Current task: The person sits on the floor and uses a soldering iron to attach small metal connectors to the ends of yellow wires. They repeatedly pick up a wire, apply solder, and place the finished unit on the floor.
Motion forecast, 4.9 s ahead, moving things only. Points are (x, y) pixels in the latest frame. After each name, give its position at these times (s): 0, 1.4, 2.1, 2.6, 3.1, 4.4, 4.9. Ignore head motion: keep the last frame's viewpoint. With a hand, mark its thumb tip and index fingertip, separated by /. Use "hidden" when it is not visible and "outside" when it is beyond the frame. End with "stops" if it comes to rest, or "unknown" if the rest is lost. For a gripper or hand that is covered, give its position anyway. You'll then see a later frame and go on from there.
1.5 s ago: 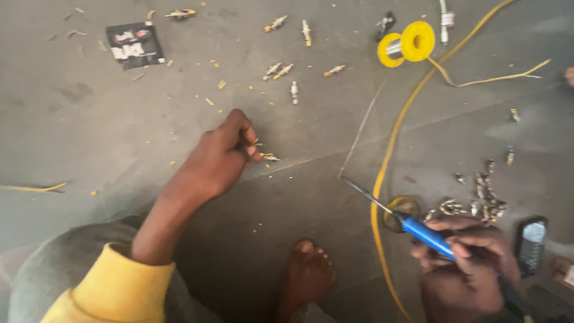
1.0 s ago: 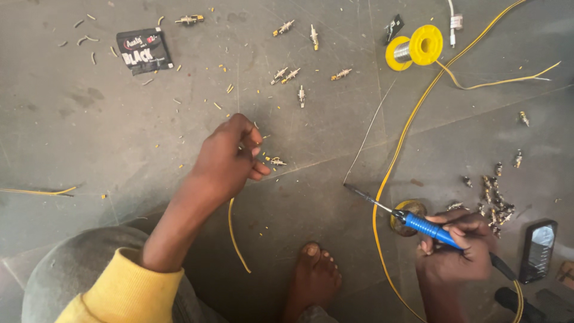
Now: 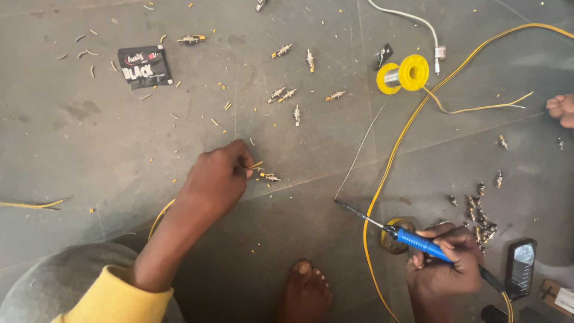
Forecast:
blue soldering iron: (410, 239) (374, 242) (317, 223) (313, 222) (295, 231) (308, 229) (290, 239)
short yellow wire: (170, 205) (175, 203) (184, 198) (187, 197) (187, 195) (186, 206) (189, 205)
left hand: (244, 168)/(245, 163) (247, 177)/(251, 171) (250, 175)/(253, 173) (251, 174)/(253, 170) (250, 172)/(251, 167) (252, 180)/(251, 178) (247, 174)/(247, 177)
right hand: (450, 247)/(441, 250) (412, 274)/(408, 258) (335, 236)/(334, 231) (330, 237)/(329, 229) (308, 255)/(307, 246) (322, 252)/(324, 240) (299, 270)/(299, 260)

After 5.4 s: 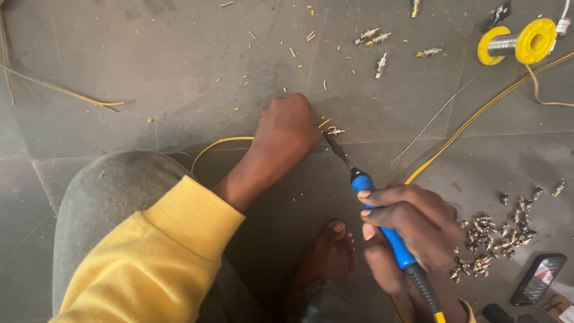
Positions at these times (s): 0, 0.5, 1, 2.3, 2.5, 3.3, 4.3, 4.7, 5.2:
blue soldering iron: (366, 188) (360, 192) (358, 194) (468, 217) (469, 217) (478, 212) (483, 211) stops
right hand: (368, 222)/(373, 212) (366, 234)/(365, 219) (360, 242)/(360, 214) (506, 239)/(501, 234) (508, 240)/(502, 233) (520, 228)/(511, 228) (528, 226)/(512, 225) (529, 225)/(514, 227) (533, 223)/(514, 224)

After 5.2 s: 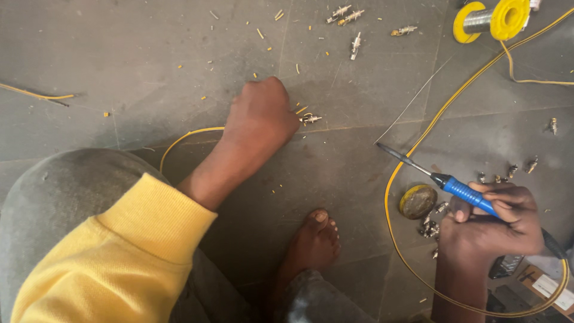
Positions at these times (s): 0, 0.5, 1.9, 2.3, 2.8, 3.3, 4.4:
blue soldering iron: (461, 190) (461, 190) (388, 122) (361, 96) (361, 97) (358, 91) (358, 100)
short yellow wire: (210, 129) (210, 130) (211, 128) (209, 125) (214, 123) stops
left hand: (279, 112)/(275, 108) (280, 110)/(276, 109) (284, 114)/(276, 108) (288, 107)/(279, 107) (288, 107)/(294, 99) (289, 125)/(291, 121) (280, 121)/(283, 123)
right hand: (506, 203)/(488, 204) (503, 205)/(490, 206) (345, 153)/(330, 138) (330, 133)/(311, 115) (321, 134)/(313, 115) (329, 131)/(317, 112) (316, 133)/(311, 117)

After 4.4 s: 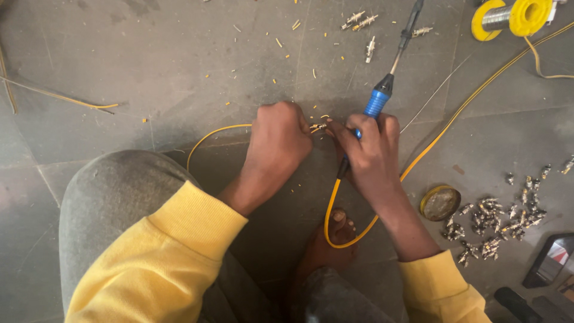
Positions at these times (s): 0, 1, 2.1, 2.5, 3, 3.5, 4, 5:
blue soldering iron: (376, 104) (427, 209) (366, 193) (357, 193) (356, 192) (355, 192) (357, 193) (380, 206)
right hand: (334, 137)/(329, 122) (436, 226)/(450, 225) (376, 212)/(381, 207) (359, 222)/(363, 210) (357, 218)/(362, 206) (357, 223)/(361, 209) (359, 223)/(363, 210) (382, 225)/(391, 219)

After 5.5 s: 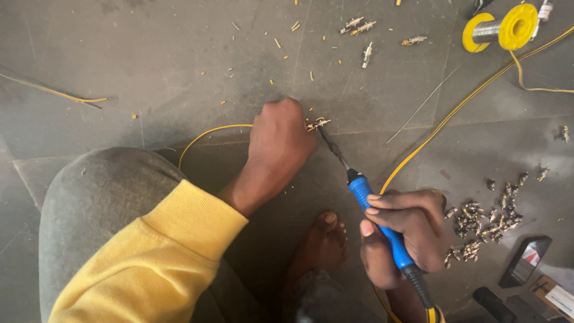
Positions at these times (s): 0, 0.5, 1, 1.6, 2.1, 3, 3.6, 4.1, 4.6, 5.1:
blue soldering iron: (364, 194) (357, 189) (352, 192) (352, 192) (353, 193) (357, 191) (381, 205) (368, 162) (348, 148) (348, 148)
right hand: (369, 215)/(377, 211) (357, 212)/(366, 208) (354, 224)/(357, 209) (353, 221)/(357, 210) (355, 221)/(360, 210) (356, 214)/(364, 208) (386, 228)/(392, 225) (344, 188)/(351, 173) (343, 204)/(339, 193) (338, 210)/(333, 201)

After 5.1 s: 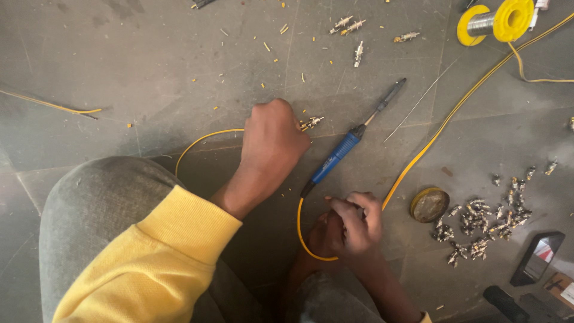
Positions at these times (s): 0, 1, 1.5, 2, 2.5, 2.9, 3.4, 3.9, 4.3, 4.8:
short yellow wire: (229, 130) (229, 131) (231, 129) (294, 109) (328, 111) (350, 105) (340, 122) (313, 172) (366, 216) hidden
small metal connector: (314, 121) (314, 121) (318, 124) (392, 165) (424, 214) (434, 221) (439, 234) (407, 221) (420, 80) hidden
left hand: (291, 129)/(287, 130) (291, 130)/(287, 130) (293, 124)/(291, 127) (353, 181)/(355, 166) (389, 228)/(392, 210) (388, 232)/(390, 209) (399, 231)/(401, 212) (372, 247)/(374, 234) (373, 106)/(348, 100) outside
right hand: (337, 209)/(331, 201) (339, 207)/(331, 197) (349, 204)/(343, 194) (422, 203)/(438, 185) (408, 228)/(431, 203) (434, 242)/(456, 209) (432, 241)/(444, 220) (396, 247)/(400, 198) (319, 242)/(301, 224) unknown

